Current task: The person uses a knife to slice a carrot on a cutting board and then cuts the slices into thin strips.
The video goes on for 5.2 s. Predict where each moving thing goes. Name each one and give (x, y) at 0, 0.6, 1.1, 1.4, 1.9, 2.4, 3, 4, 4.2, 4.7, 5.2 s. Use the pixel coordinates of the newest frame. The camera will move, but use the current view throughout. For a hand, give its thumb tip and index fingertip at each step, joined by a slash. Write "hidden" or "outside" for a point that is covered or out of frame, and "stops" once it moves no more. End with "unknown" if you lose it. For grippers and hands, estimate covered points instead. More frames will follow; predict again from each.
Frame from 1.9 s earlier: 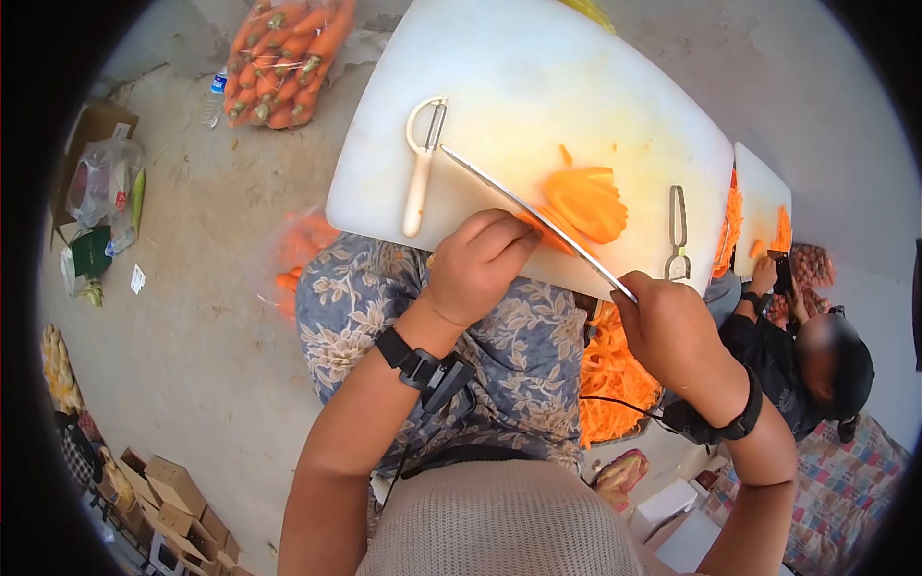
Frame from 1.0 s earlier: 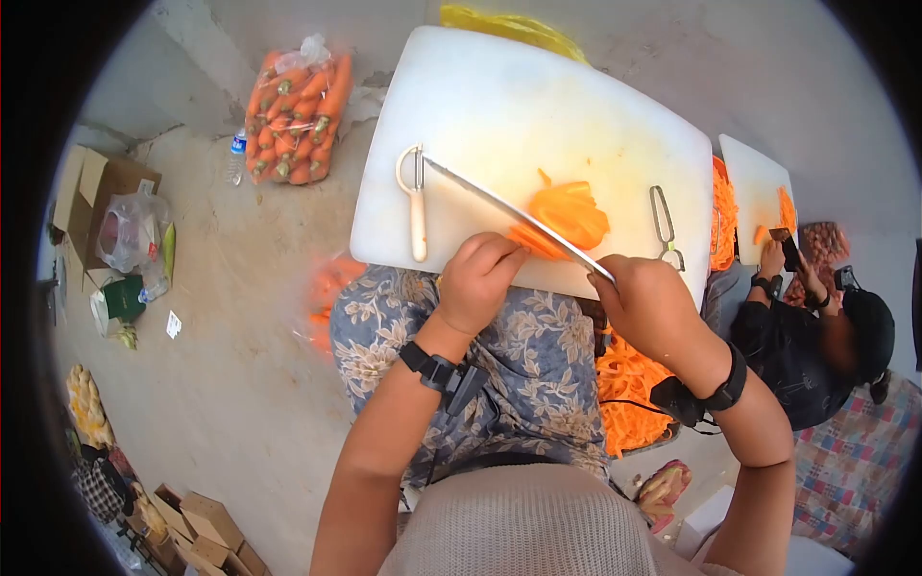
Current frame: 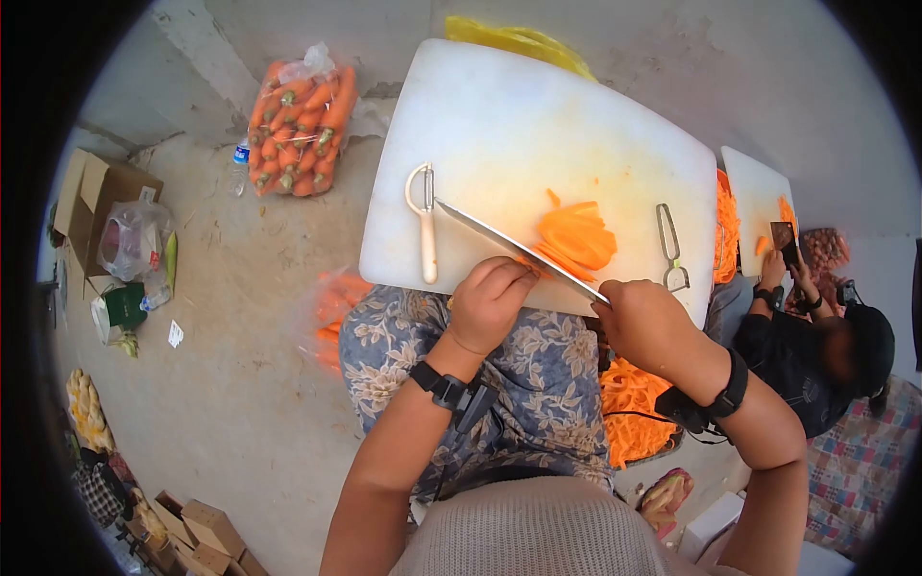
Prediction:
steel cleaver: (527, 253) (524, 245) (655, 232) (642, 233) (649, 227) stops
stack of long carrot slices: (539, 265) (536, 261) (547, 266) (551, 266) (542, 271) (530, 251) (550, 258) (557, 280) stops
left hand: (524, 282)/(533, 274) (522, 287)/(535, 279) (529, 282)/(546, 250) (536, 283)/(562, 252) (537, 292)/(550, 264) (529, 258)/(529, 232) (563, 286)/(560, 236) (571, 308)/(576, 262) (541, 306)/(558, 250) (553, 298)/(568, 264) (540, 291)/(558, 256)
right hand: (601, 312)/(612, 312) (584, 308)/(595, 306) (659, 302)/(662, 308) (652, 300)/(656, 307) stops

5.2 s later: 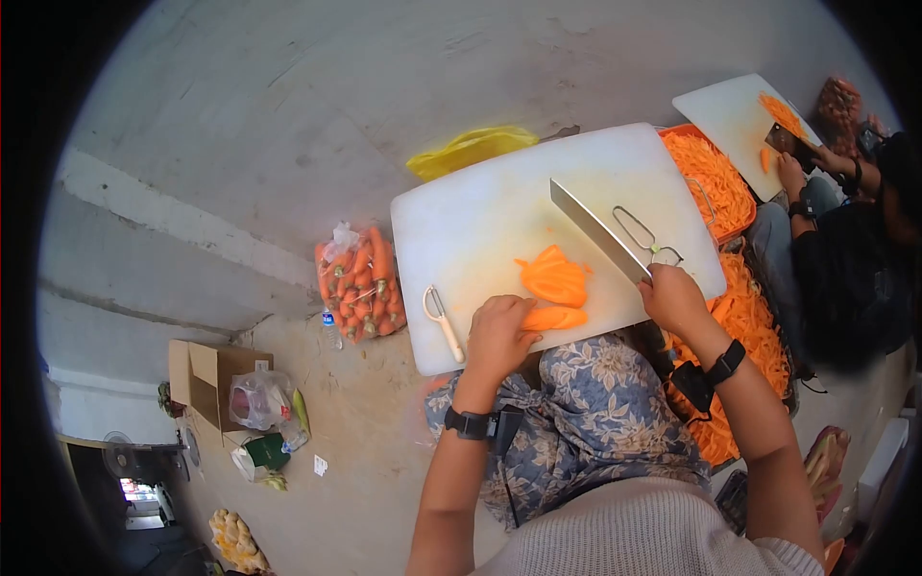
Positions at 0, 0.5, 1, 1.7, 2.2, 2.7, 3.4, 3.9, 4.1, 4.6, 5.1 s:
steel cleaver: (602, 234) (602, 233) (603, 233) (602, 232) (603, 233) (604, 231) (544, 304) (564, 299) (581, 303) (614, 279) (617, 283)
fanned pile of carrot slices: (555, 276) (555, 276) (555, 276) (550, 264) (548, 257) stops
small oval carrot end piece: (490, 321) (490, 321) (490, 321) (490, 321) (495, 323) (495, 317) (494, 310) (494, 310) (494, 310) (494, 310) (523, 320)
narrow oval carrot slice: hidden hidden hidden hidden hidden (494, 304) hidden hidden hidden (531, 301) (535, 299)
left hand: (537, 333)/(534, 302) (542, 329)/(541, 306) (552, 333)/(548, 311) (562, 302)/(562, 295) (490, 329)/(494, 309) (498, 317)/(489, 303) (542, 339)/(542, 316) (544, 330)/(535, 314) (545, 327)/(532, 311) (514, 321)/(510, 309) (515, 326)/(518, 302)

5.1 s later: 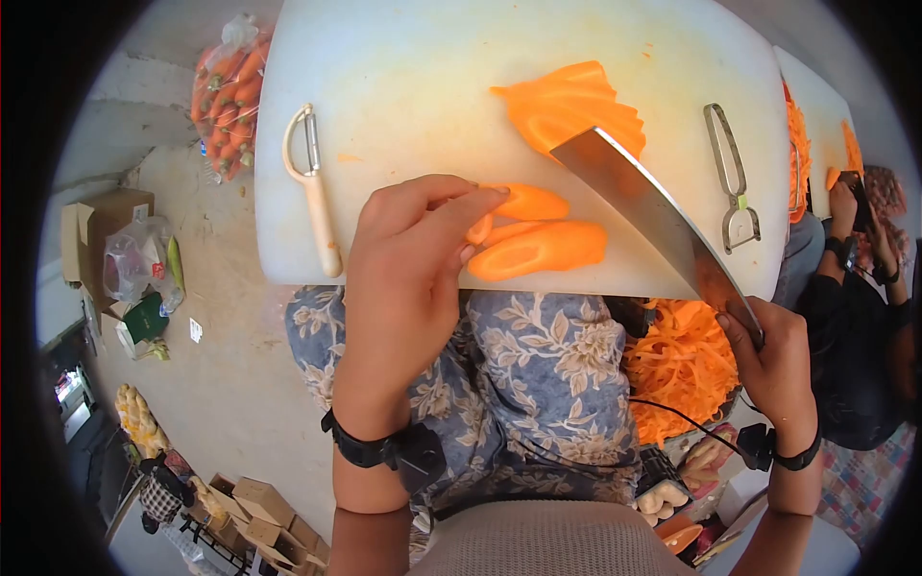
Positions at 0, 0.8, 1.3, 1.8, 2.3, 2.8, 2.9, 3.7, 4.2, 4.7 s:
steel cleaver: (660, 220) (662, 209) (655, 202) (569, 272) (593, 298) (547, 271) (563, 286) (584, 294) (534, 267) (591, 299)
stack of long carrot slices: (537, 249) (549, 249) (566, 252) hidden hidden hidden hidden hidden hidden hidden
small oval carrot end piece: (478, 228) (419, 165) stops
narrow oval carrot slice: (524, 202) (444, 128) stops
large oval carrot slice: hidden hidden (572, 249) (556, 192) stops
left hand: (460, 241)/(485, 195) (535, 298)/(527, 223) (546, 282)/(564, 231) (537, 296)/(556, 270) (539, 293)/(560, 277) (527, 292)/(556, 273) (533, 293)/(559, 272) (544, 300)/(561, 277) (533, 299)/(555, 279) (544, 310)/(557, 289)
right hand: (723, 322)/(729, 308) (722, 319)/(728, 306) (722, 317)/(727, 305) (713, 344)/(710, 304) (737, 367)/(725, 309) (702, 328)/(691, 281) (718, 346)/(706, 293) (739, 367)/(722, 303) (698, 319)/(682, 274) (747, 378)/(727, 307)

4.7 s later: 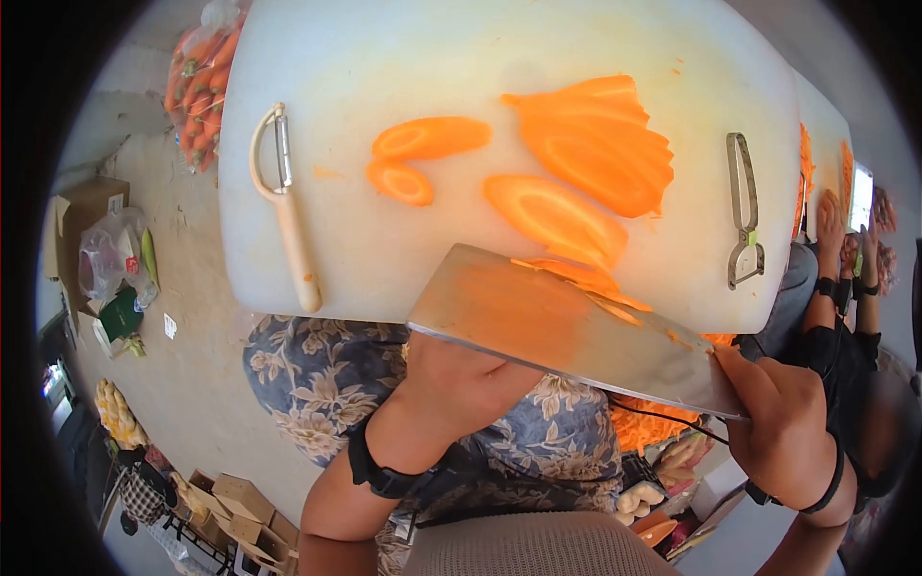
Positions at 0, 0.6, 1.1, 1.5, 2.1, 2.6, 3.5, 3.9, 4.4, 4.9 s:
steel cleaver: (583, 330) (555, 321) (501, 292) (563, 322) (539, 313) (511, 294) (506, 266) (494, 318) (530, 315) (529, 312)
left hand: (534, 346)/(551, 328) (531, 340)/(554, 320) (527, 333)/(551, 318) (535, 338)/(554, 319) (524, 336)/(548, 318) (522, 334)/(545, 321) (519, 338)/(536, 311) (503, 341)/(533, 315) (504, 337)/(531, 314) (507, 332)/(530, 311)
right hand: (736, 417)/(725, 350) (714, 392)/(709, 347) (675, 352)/(669, 319) (716, 391)/(713, 350) (705, 392)/(704, 365) (680, 363)/(679, 346) (666, 351)/(659, 326) (678, 390)/(682, 379) (688, 381)/(693, 367) (691, 396)/(694, 388)

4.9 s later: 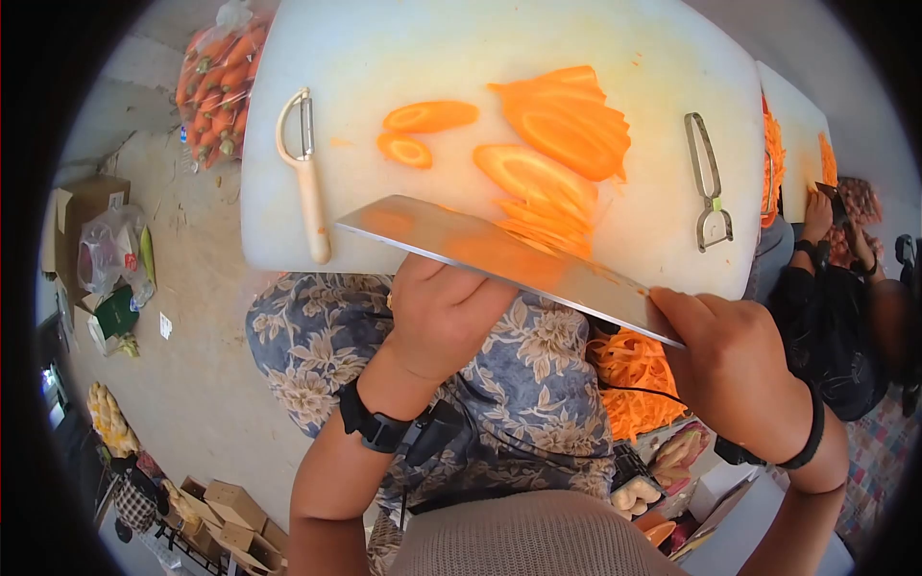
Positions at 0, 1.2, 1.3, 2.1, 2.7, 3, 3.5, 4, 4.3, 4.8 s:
steel cleaver: (516, 264) (524, 259) (476, 241) (485, 243) (505, 261) (505, 262) (467, 210) (471, 201) (483, 222) (504, 212)
left hand: (497, 282)/(517, 259) (499, 278)/(520, 257) (500, 275)/(521, 255) (496, 278)/(519, 255) (492, 278)/(510, 252) (486, 279)/(508, 252) (487, 256)/(495, 235) (492, 263)/(509, 244) stops
right hand: (672, 336)/(673, 325) (668, 332)/(666, 322) (637, 309)/(632, 299) (636, 318)/(633, 305) (660, 343)/(654, 317) (653, 346)/(658, 333) (618, 291)/(616, 283) (611, 279)/(616, 273) (623, 313)/(635, 306) (640, 308)/(647, 299)

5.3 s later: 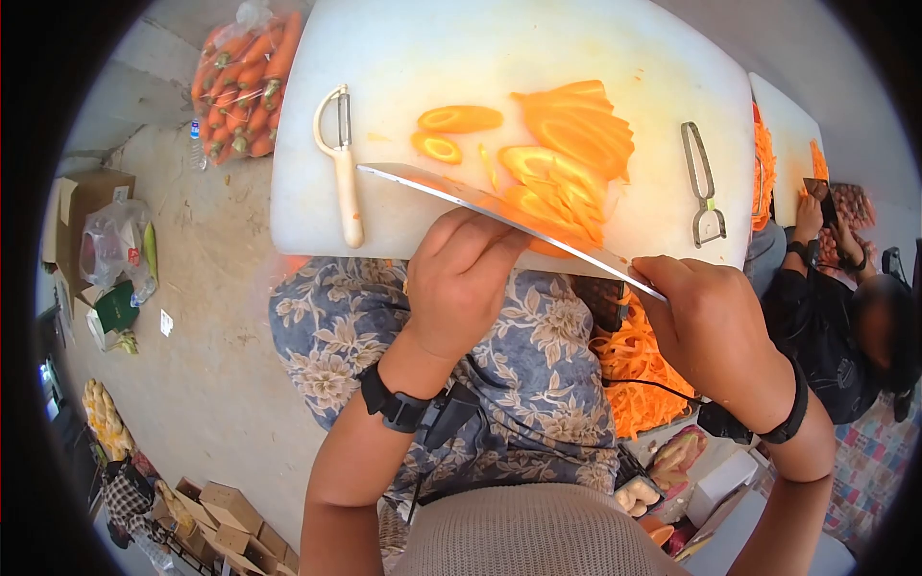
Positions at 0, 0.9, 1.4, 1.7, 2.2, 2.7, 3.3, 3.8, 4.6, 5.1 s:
steel cleaver: (519, 220) (516, 220) (474, 213) (508, 206) (496, 225) (516, 231) (503, 191) (495, 220) (508, 216) (570, 142)
right hand: (647, 296)/(652, 292) (644, 296)/(649, 289) (612, 275)/(616, 269) (630, 289)/(637, 283) (625, 293)/(622, 279) (633, 315)/(640, 305) (611, 293)/(617, 283) (607, 300)/(616, 293) (603, 304)/(621, 303) (641, 277)/(646, 276)

